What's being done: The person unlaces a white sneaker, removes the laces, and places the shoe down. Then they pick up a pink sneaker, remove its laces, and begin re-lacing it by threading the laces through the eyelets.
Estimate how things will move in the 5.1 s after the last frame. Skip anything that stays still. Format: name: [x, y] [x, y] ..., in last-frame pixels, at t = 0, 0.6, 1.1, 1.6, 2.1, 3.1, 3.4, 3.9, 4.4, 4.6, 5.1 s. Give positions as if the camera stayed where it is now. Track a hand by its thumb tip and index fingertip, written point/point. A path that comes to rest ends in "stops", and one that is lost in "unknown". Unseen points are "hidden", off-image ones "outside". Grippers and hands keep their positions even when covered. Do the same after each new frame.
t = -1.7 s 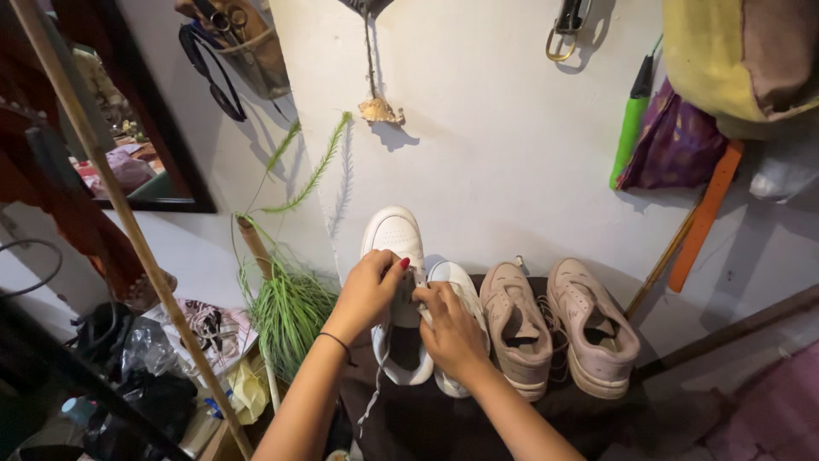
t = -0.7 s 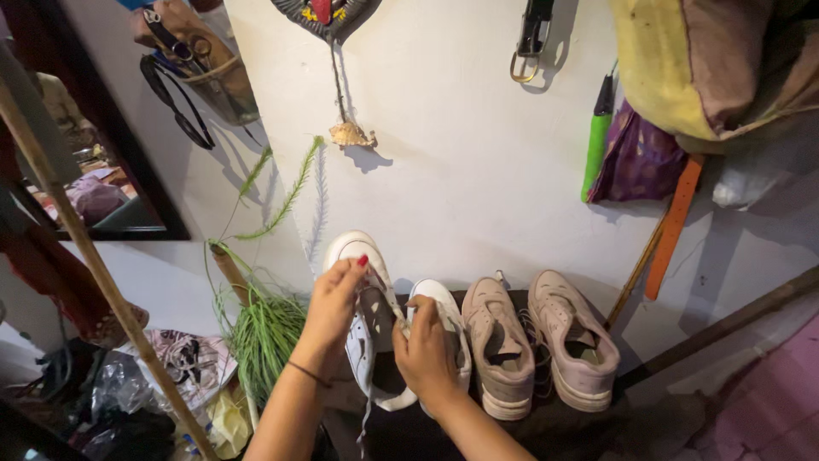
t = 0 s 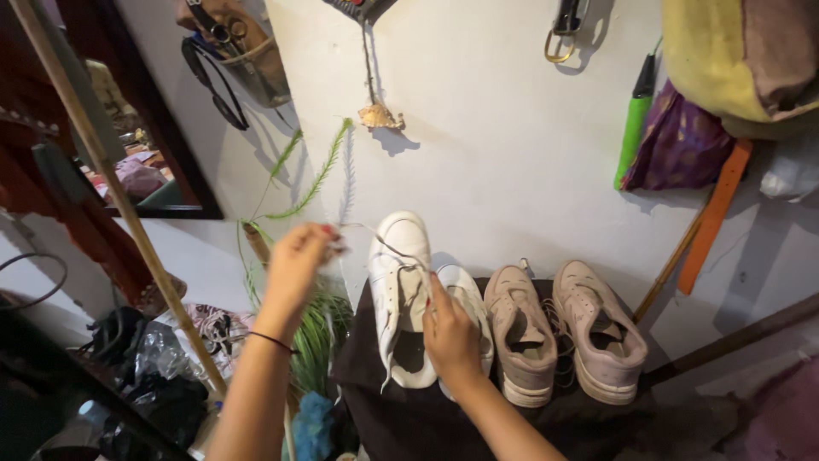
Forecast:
white sneaker: [403, 297] [406, 299] [401, 297] [400, 298] [403, 292] [383, 328] [395, 295] stops
white shoelace: [369, 233] [415, 277] [391, 211] [359, 194] [352, 222] [378, 267] [395, 257] [409, 286] [436, 284] stops
left hand: [325, 229]/[333, 228] [417, 272]/[407, 273] [374, 197]/[388, 207] [337, 190]/[353, 184] [257, 114]/[284, 132] [331, 197]/[344, 207] [335, 185]/[345, 192] [305, 230]/[320, 224] [440, 322]/[427, 277] [417, 307]/[418, 296] [352, 277]/[373, 262]
right hand: [429, 311]/[433, 273] [429, 311]/[432, 275] [427, 316]/[433, 268] [425, 317]/[431, 271] [422, 307]/[431, 268] [397, 295]/[413, 300] [423, 320]/[389, 323] [472, 274]/[449, 275] [460, 240]/[442, 235] [495, 242]/[481, 236] [496, 264]/[480, 262]

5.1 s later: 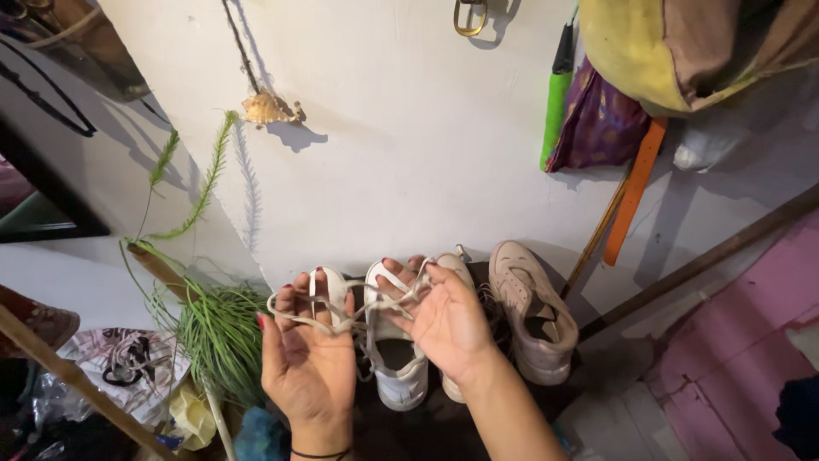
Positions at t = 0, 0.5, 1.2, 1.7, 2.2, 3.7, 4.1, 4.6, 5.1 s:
white shoelace: [365, 307] [358, 315] [347, 302] [347, 308] [389, 305] [323, 310] [334, 296] [356, 294] [356, 266]
left hand: [261, 317]/[285, 292] [241, 319]/[283, 266] [208, 335]/[263, 270] [212, 343]/[276, 271] [363, 339]/[366, 317] [210, 332]/[267, 270] [213, 288]/[250, 235] [376, 316]/[373, 279] [272, 284]/[289, 281]
right hand: [432, 266]/[414, 265] [412, 282]/[366, 298] [450, 254]/[384, 252] [467, 257]/[380, 247] [447, 266]/[428, 234] [362, 354]/[354, 265] [360, 288]/[352, 277] [367, 272]/[356, 259] [441, 240]/[425, 234]

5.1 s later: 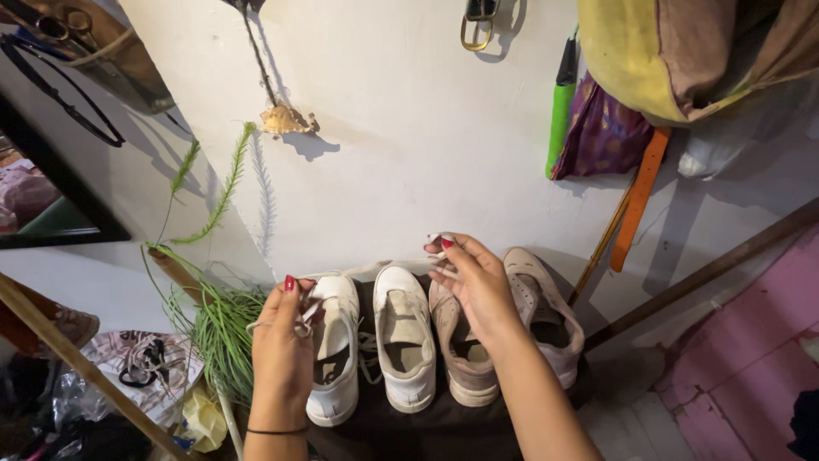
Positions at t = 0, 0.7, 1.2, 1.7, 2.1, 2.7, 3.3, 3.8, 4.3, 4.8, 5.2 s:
white sneaker: [330, 348] [330, 348] [330, 348] [330, 348] [330, 348] [331, 351] [307, 330] [314, 330] [316, 329] [318, 290] [336, 282]
white shoelace: [369, 269] [345, 295] [361, 315] [386, 257] [349, 209] [359, 267] [350, 296] [357, 331] [360, 339] stops
left hand: [289, 285]/[305, 282] [227, 304]/[303, 251] [349, 285]/[375, 276] [301, 298]/[338, 300] [364, 325]/[365, 317] [357, 307]/[331, 310] [332, 343]/[329, 352] [341, 348]/[340, 356] [339, 358]/[339, 361] [349, 362]/[348, 341] [374, 371]/[367, 336]
right hand: [450, 245]/[435, 239] [484, 241]/[385, 248] [361, 331]/[351, 300] [411, 232]/[390, 242] [390, 168]/[367, 185] [356, 273]/[353, 261] [358, 299]/[343, 301] [370, 305]/[355, 287] [404, 404]/[399, 354] [400, 357]/[396, 317] [380, 323]/[383, 328]

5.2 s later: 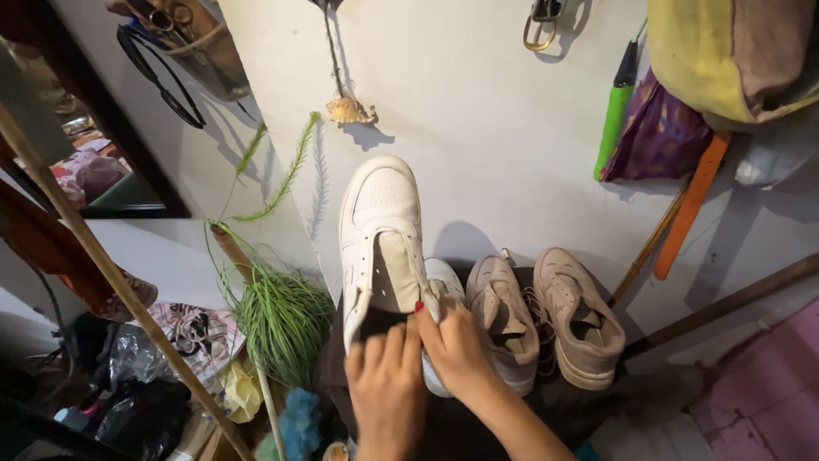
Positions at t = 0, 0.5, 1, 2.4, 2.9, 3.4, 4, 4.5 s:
white sneaker: [384, 262] [386, 276] [371, 284] [373, 323] [353, 312] [355, 323] stops
white sneaker: [443, 301] [443, 301] [443, 301] [443, 301] [443, 301] [443, 301] [429, 326] [424, 314]
left hand: [413, 351]/[409, 317] [344, 345]/[326, 321] [327, 349]/[319, 328] [321, 321]/[312, 318] [309, 323]/[300, 312] [323, 310]/[320, 310] [324, 309]/[321, 310] [402, 340]/[380, 320]
right hand: [421, 306]/[422, 313] [427, 335]/[428, 326] [381, 386]/[426, 304] [401, 318]/[395, 325] [413, 336]/[407, 313] [442, 373]/[438, 336] [439, 382]/[437, 344] [446, 370]/[439, 346]

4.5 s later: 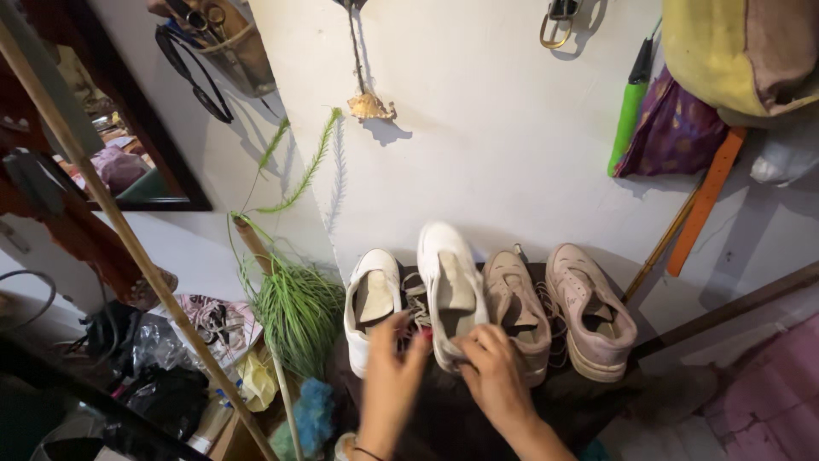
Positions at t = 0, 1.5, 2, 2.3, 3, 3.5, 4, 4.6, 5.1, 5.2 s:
white sneaker: [452, 295] [455, 305] [471, 317] [457, 323] [485, 324] [478, 325] [484, 312] [470, 368] [470, 377] [473, 380]
left hand: [419, 335]/[397, 316] [403, 373]/[391, 333] [412, 361]/[395, 319] [395, 351]/[411, 338] [426, 346]/[393, 316] [404, 343]/[401, 341] [465, 357]/[456, 311] [383, 234]/[377, 249] [397, 245]/[389, 253] [407, 249]/[398, 255]
right hand: [461, 365]/[456, 341] [473, 390]/[489, 328] [482, 375]/[490, 321] [474, 368]/[477, 321] [501, 342]/[501, 327] [509, 333]/[499, 328] [518, 327]/[517, 323] [504, 344]/[503, 336] [503, 344]/[499, 334] [503, 336]/[499, 325]

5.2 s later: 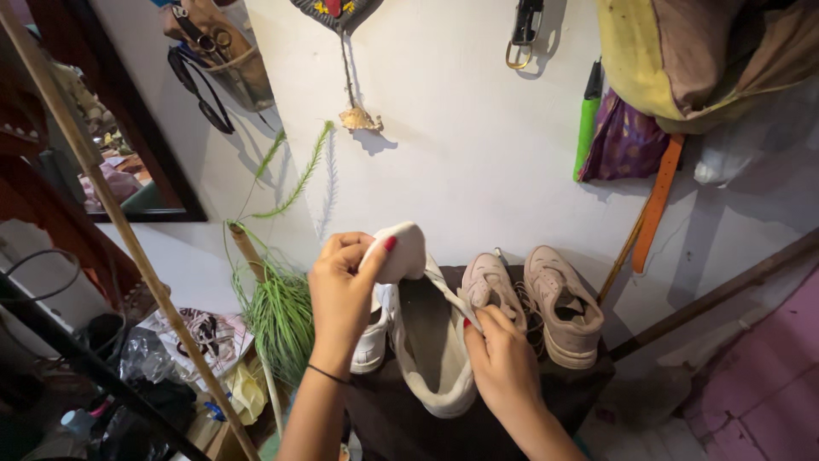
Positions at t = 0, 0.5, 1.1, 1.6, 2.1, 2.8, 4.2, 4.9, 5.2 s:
white sneaker: [371, 327] [371, 327] [371, 327] [371, 327] [371, 327] [371, 327] [359, 296] stops
white sneaker: [427, 320] [410, 282] [405, 285] [403, 280] [415, 281] [421, 290] [420, 309] [429, 317] [422, 313]
left hand: [387, 244]/[380, 251] [416, 279]/[412, 261] [391, 311]/[406, 296] [402, 312]/[411, 302] [412, 302]/[420, 258] [427, 300]/[428, 288] [381, 336]/[367, 311] [375, 339]/[369, 325] [378, 345]/[371, 330]
right hand: [472, 325]/[470, 316] [451, 296]/[455, 302] [450, 289]/[451, 280] [446, 293]/[448, 278] [451, 301]/[455, 285] [469, 300]/[469, 289] [450, 306]/[456, 294] [463, 316]/[455, 289] [455, 311]/[450, 285]

